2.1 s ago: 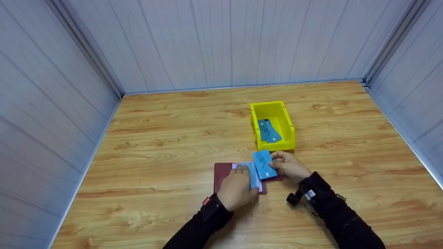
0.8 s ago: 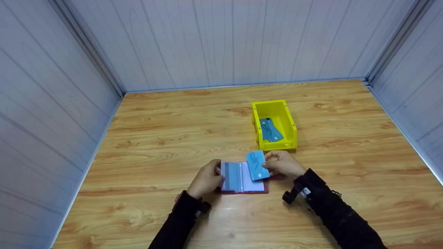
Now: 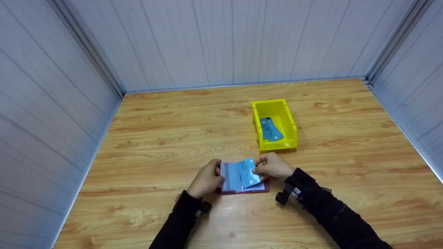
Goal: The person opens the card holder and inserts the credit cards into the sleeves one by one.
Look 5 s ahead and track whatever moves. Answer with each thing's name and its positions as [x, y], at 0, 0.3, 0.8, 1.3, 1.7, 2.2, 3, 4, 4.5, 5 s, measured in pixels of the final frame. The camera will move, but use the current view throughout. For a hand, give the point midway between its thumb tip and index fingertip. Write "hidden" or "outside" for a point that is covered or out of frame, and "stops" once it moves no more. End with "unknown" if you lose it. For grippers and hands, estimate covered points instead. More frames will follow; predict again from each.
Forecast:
blue VIP card: [249, 173] [248, 174] [244, 174] [240, 176] [237, 176] stops
left hand: [220, 168] [220, 168] [220, 169] [220, 168] [221, 169] [221, 169] [222, 173] [235, 175] stops
right hand: [251, 169] [251, 171] [248, 170] [245, 171] [242, 172] [239, 172] [238, 171] [258, 144] [268, 119] [268, 126]

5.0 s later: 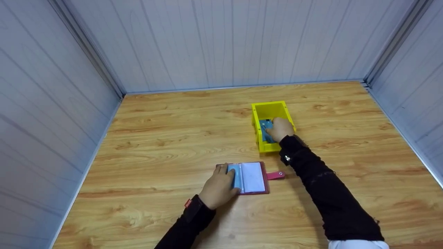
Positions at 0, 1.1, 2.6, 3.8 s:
blue VIP card: [269, 133] [267, 131] [258, 152] [252, 172]
right hand: [267, 128] [268, 128] [261, 146] [255, 167]

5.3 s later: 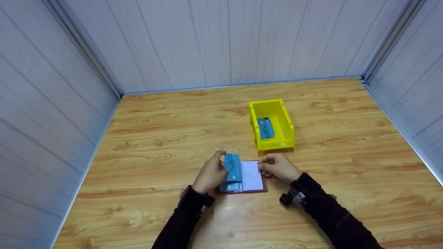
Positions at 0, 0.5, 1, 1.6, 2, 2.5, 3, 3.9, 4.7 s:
blue VIP card: [233, 168] [233, 169] [235, 172] [241, 175] [245, 175] [249, 175] stops
left hand: [224, 159] [224, 161] [226, 166] [232, 168] [236, 168] [241, 172] [241, 174] [232, 177] [233, 178]
right hand: [257, 165] [257, 164] [257, 164] [257, 165] [257, 164] [258, 165] [257, 165] [257, 165] [263, 129]

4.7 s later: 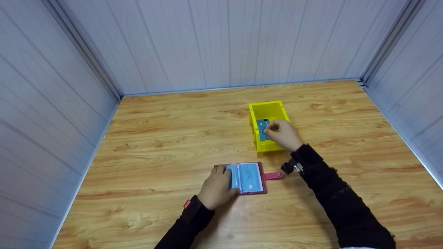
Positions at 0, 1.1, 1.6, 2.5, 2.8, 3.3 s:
right hand: [263, 130] [264, 132] [264, 134] [265, 134] [267, 130] [268, 122]

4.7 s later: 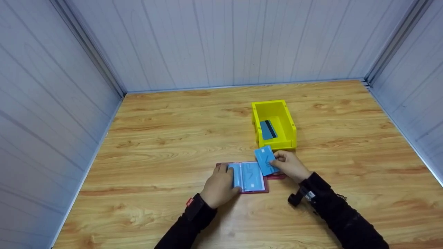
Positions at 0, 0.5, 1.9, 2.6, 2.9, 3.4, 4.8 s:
blue VIP card: [267, 160] [267, 161] [268, 160] [262, 162] [253, 167] [247, 173] [247, 173]
left hand: [235, 177] [250, 178] [244, 169] [222, 167] stops
right hand: [268, 160] [268, 159] [269, 159] [263, 163] [254, 166] [248, 172] [249, 171]

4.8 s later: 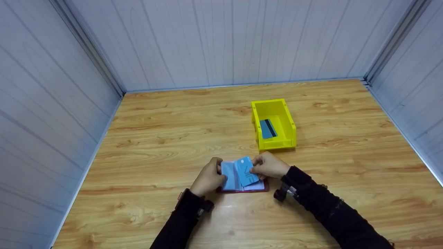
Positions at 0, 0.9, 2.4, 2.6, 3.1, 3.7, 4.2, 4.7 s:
blue VIP card: [246, 172] [237, 175] [230, 175] stops
left hand: [221, 168] [222, 167] [222, 167] [222, 169] [231, 172] [234, 175] stops
right hand: [249, 170] [241, 176] [239, 171] [241, 171] [244, 164] [264, 122] [265, 132] [266, 130]

